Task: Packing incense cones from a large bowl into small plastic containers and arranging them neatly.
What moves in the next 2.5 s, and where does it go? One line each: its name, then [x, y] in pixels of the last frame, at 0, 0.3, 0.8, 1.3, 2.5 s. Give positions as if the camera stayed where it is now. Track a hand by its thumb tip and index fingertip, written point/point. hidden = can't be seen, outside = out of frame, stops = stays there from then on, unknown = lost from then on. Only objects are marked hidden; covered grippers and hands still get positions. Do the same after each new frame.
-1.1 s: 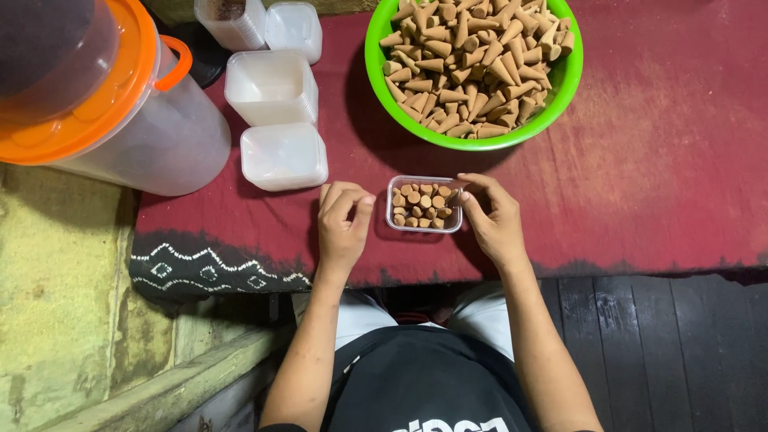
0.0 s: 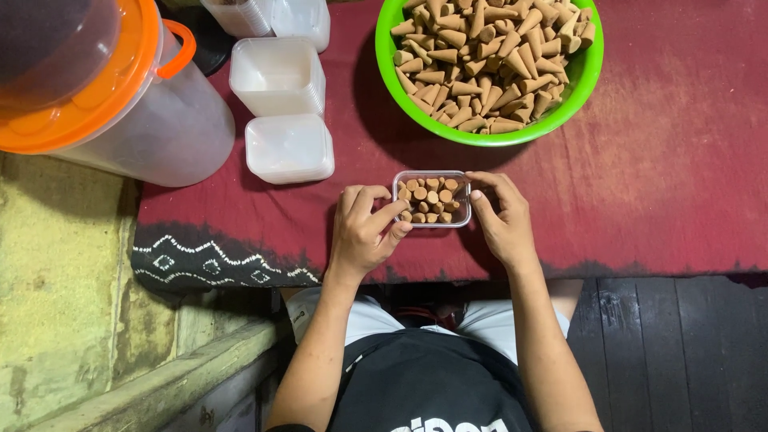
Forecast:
left hand: [408, 226]/[404, 204] [402, 228]/[404, 204] [407, 225]/[405, 204] [380, 194]/[378, 209] [375, 194]/[382, 195]
right hand: [474, 191]/[468, 172] [475, 192]/[469, 172] [473, 194]/[468, 174] [497, 183]/[489, 189] [497, 183]/[482, 181]

